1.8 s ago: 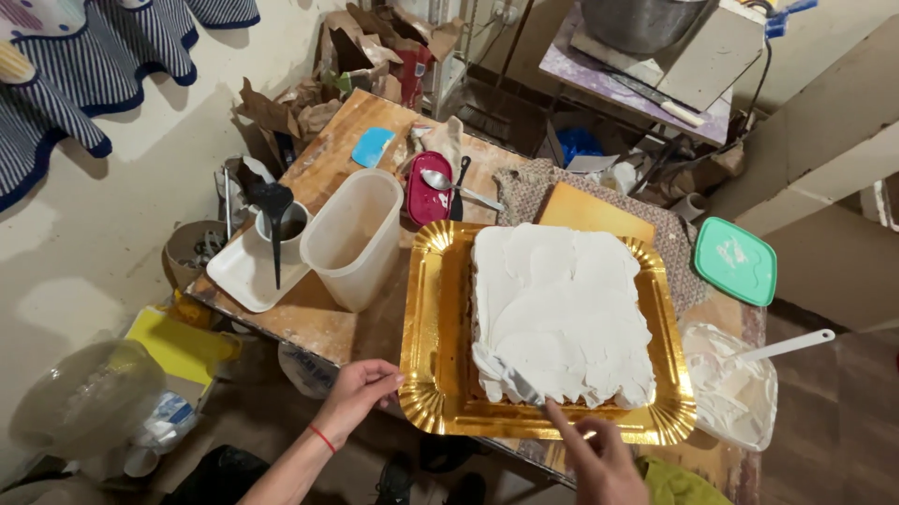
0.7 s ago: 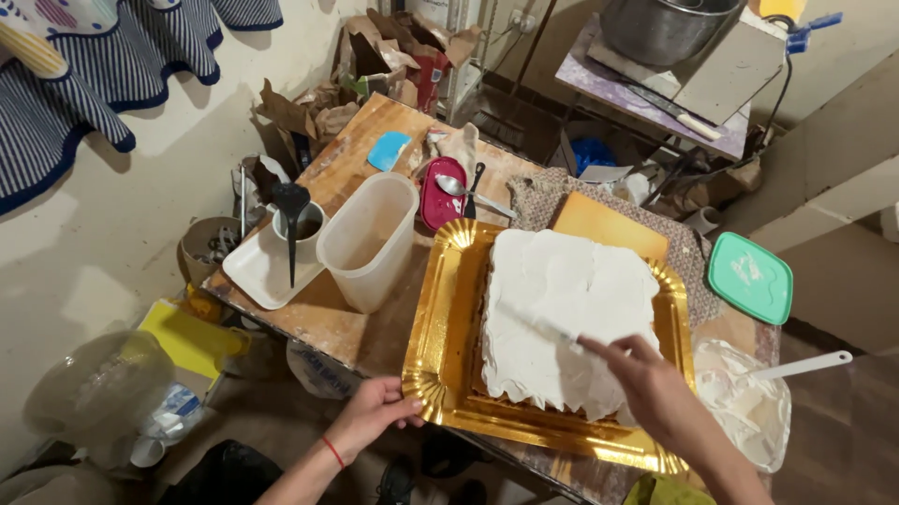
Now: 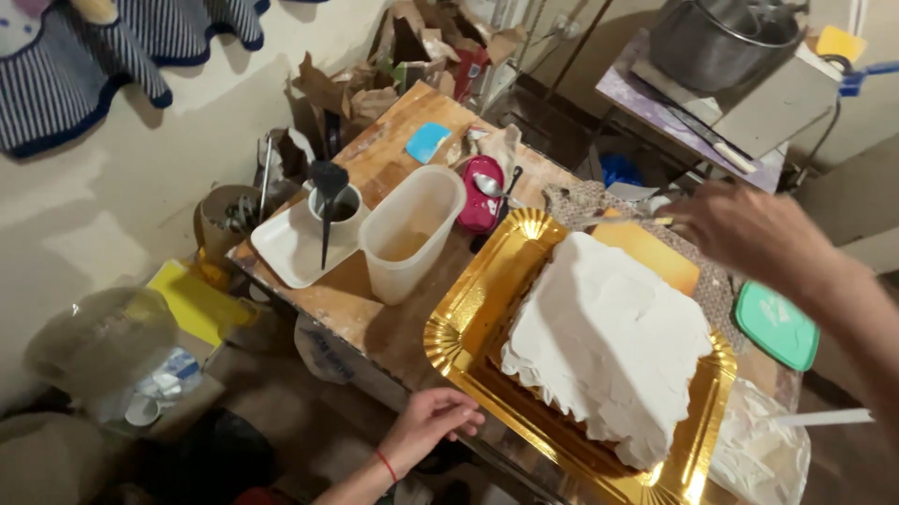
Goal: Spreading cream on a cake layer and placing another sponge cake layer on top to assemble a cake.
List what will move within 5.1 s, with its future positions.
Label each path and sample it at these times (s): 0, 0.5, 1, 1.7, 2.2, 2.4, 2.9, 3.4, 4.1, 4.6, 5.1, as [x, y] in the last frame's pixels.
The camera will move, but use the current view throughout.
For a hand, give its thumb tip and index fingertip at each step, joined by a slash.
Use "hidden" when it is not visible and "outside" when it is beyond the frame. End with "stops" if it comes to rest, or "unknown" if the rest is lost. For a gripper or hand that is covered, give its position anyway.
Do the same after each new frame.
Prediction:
metal icing spatula with black handle: [635, 220] [599, 209] [585, 246] [537, 255] [544, 264] [543, 289] [549, 325] [648, 342] [586, 320] [631, 274] [646, 281]
gold tray with cream-covered cake: [587, 356] [586, 345] [584, 347] [593, 351] [588, 354] [584, 354] [595, 354] [588, 343] [583, 341] stops
left hand: [465, 409]/[473, 409] [482, 398]/[488, 404] [477, 386]/[484, 392] [468, 295]/[477, 294] [492, 399]/[490, 404] [484, 386]/[482, 389] [476, 339]/[470, 346] [446, 359]/[450, 359] [447, 375]/[448, 374] [443, 379]/[442, 382] [443, 386]/[442, 388]
right hand: [682, 221]/[651, 212] [697, 103]/[662, 105] [709, 188]/[675, 184] [609, 217]/[569, 211] [592, 236]/[562, 233] [583, 267]/[559, 256] [606, 306]/[561, 305] [703, 398]/[690, 371] [645, 371]/[614, 331] [671, 309]/[659, 281] [662, 308]/[658, 282]

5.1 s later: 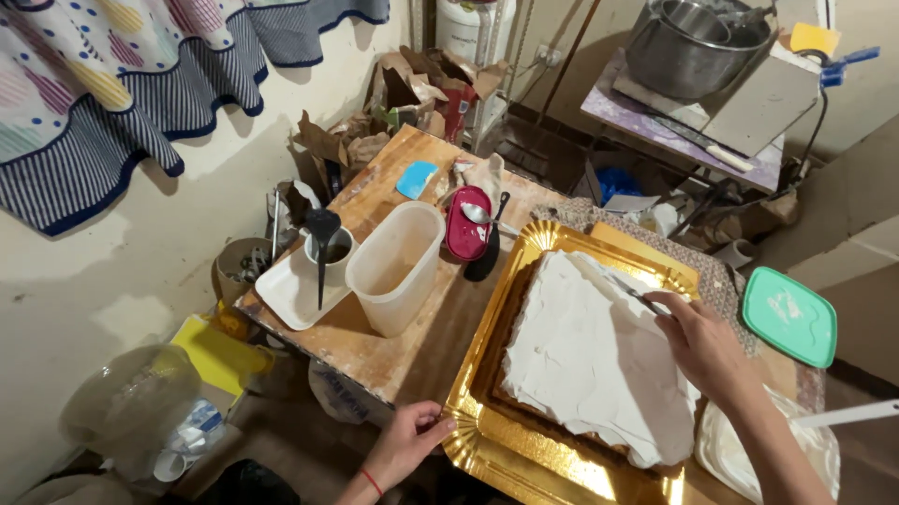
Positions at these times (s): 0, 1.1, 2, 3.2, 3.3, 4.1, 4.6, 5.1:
metal icing spatula with black handle: [635, 295] [633, 348] [595, 294] [620, 302] [613, 319] [587, 333] [625, 395] [601, 434]
gold tray with cream-covered cake: [580, 363] [579, 372] [596, 372] [584, 371] stops
left hand: [452, 424]/[451, 426] [421, 377]/[427, 377] [449, 372]/[450, 372] [442, 367]/[442, 358] [440, 363]/[440, 358] [440, 405]/[442, 403] [444, 407]/[446, 405] [446, 410]/[448, 409]
right hand: [655, 319]/[647, 294] [684, 379]/[659, 355] [632, 306]/[611, 289] [662, 328]/[645, 304] [658, 346]/[634, 319] [644, 364]/[613, 339] [672, 448]/[646, 415] [642, 488]/[629, 460]

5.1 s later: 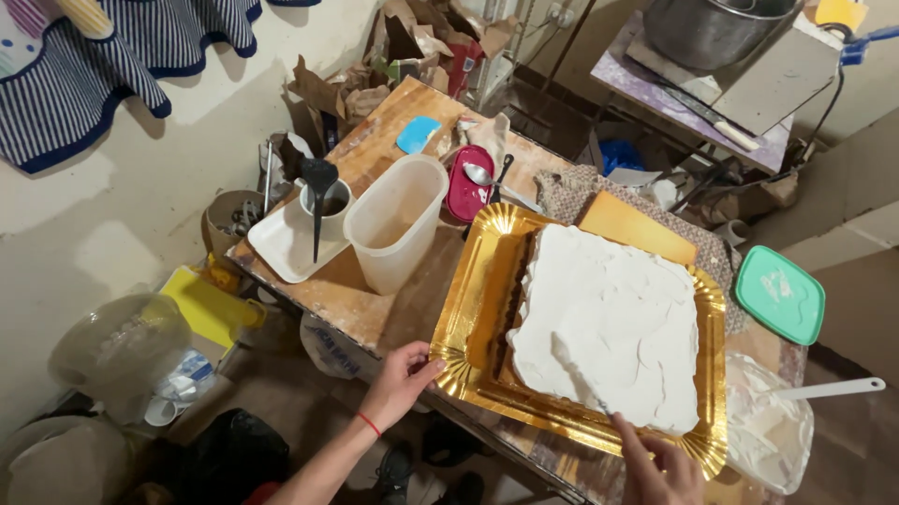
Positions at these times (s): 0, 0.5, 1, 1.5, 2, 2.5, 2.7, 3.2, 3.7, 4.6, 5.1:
metal icing spatula with black handle: [594, 394] [558, 394] [589, 395] [600, 393] [604, 360] [620, 251] [576, 204] [549, 233] [529, 285] [501, 280] [521, 301]
left hand: [443, 364]/[444, 363] [443, 363]/[443, 364] [442, 364]/[444, 361] [441, 364]/[442, 363] [441, 363]/[441, 363] [441, 384]/[446, 381] [454, 400]/[455, 403] [456, 383]/[458, 387] [452, 351]/[459, 350] [493, 375]/[496, 379] [478, 320]/[481, 324]
right hand: [630, 446]/[620, 420] [603, 455]/[585, 421] [641, 441]/[617, 407] [663, 441]/[630, 409] [659, 411]/[638, 375] [689, 284]/[637, 247] [693, 183]/[635, 165] [643, 174]/[594, 177] [586, 257]/[569, 263] [553, 257]/[524, 255] [564, 288]/[543, 279]

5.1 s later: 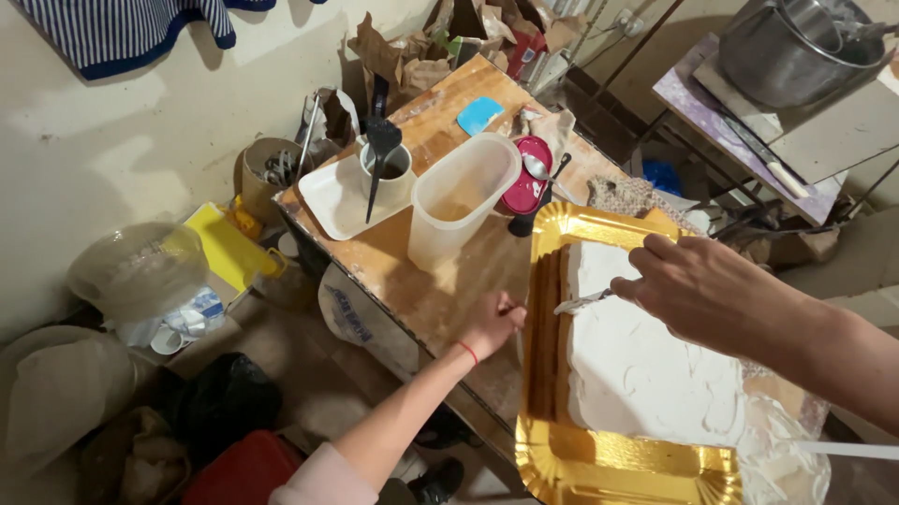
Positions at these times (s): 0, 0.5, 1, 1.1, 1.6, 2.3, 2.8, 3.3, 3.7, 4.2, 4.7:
metal icing spatula with black handle: [593, 297] [590, 338] [621, 356] [671, 323] [673, 249] [617, 310] [628, 302] [593, 351] [571, 346] [588, 345] [604, 345]
gold tray with cream-covered cake: [632, 356] [628, 351] [615, 355] [613, 356] [606, 351] stops
left hand: [520, 311]/[522, 316] [517, 394]/[513, 394] [488, 340]/[489, 342] [478, 329]/[481, 334] [470, 369]/[476, 374] [467, 369]/[470, 377] [465, 356]/[464, 366] stops
right hand: [643, 292]/[620, 280] [653, 333]/[620, 317] [720, 376]/[661, 347] [742, 362]/[695, 323] [705, 290]/[696, 263] [674, 345]/[643, 313] [671, 357]/[654, 318] [650, 414]/[610, 361] [643, 419]/[595, 354] [650, 387]/[611, 343] [667, 388]/[630, 344]

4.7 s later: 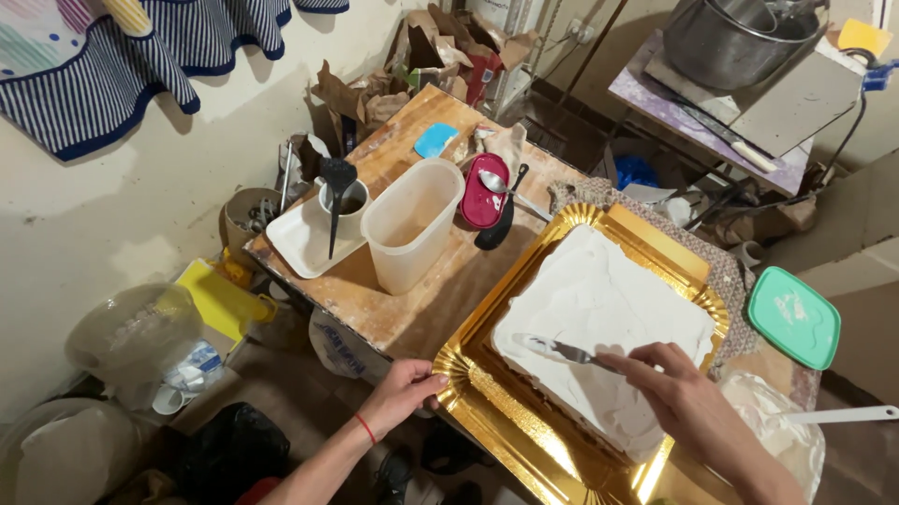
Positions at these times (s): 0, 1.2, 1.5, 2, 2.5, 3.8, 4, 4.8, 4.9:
metal icing spatula with black handle: [573, 352] [599, 295] [556, 259] [578, 379] [621, 286] [573, 403] [587, 404] [568, 404] [533, 400]
left hand: [446, 379]/[446, 390] [433, 326]/[432, 315] [462, 392]/[467, 385] [439, 328]/[441, 335] [437, 370]/[441, 375] stops
right hand: [639, 387]/[597, 348] [660, 324]/[633, 298] [608, 275]/[585, 257] [658, 406]/[611, 374] [670, 329]/[646, 299] [616, 461]/[598, 426] [635, 466]/[614, 430] [588, 465]/[590, 434] [563, 464]/[557, 432]

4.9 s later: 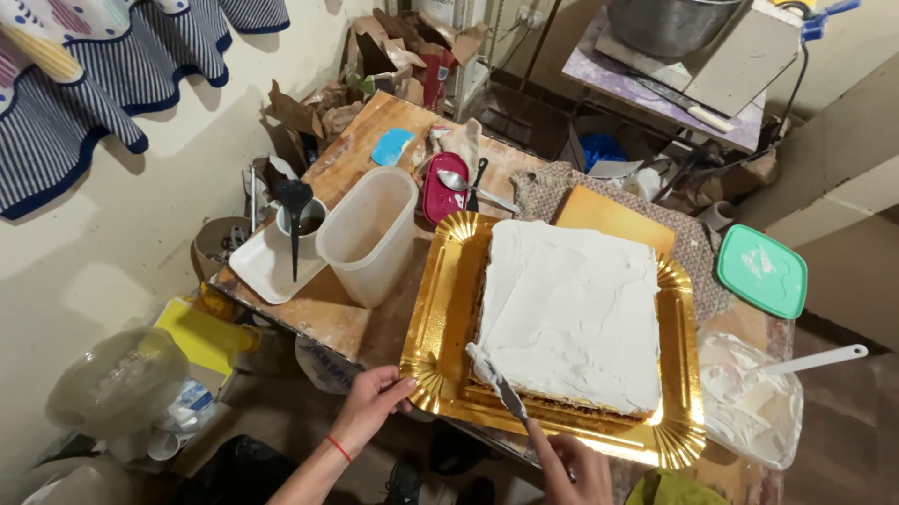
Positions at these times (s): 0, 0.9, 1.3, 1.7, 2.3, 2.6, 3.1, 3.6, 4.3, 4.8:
metal icing spatula with black handle: [510, 398] [614, 407] [685, 427] [689, 426] [665, 277] [614, 339] [647, 340] [600, 390] [576, 257] [553, 358]
left hand: [414, 383]/[416, 388] [415, 384]/[415, 394] [414, 383]/[412, 394] [409, 368]/[407, 379] [429, 361]/[438, 365] [434, 355]/[440, 362] [437, 343]/[444, 349] [459, 354]/[461, 356] [439, 379]/[442, 379] [441, 376]/[443, 376]
right hand: [546, 458]/[536, 427] [643, 479]/[641, 448] outside/[701, 471] [711, 491]/[722, 455] [700, 314]/[692, 291] [665, 379]/[646, 346] [687, 386]/[671, 353] [670, 429]/[635, 389] [621, 283]/[602, 261] [615, 392]/[576, 354]

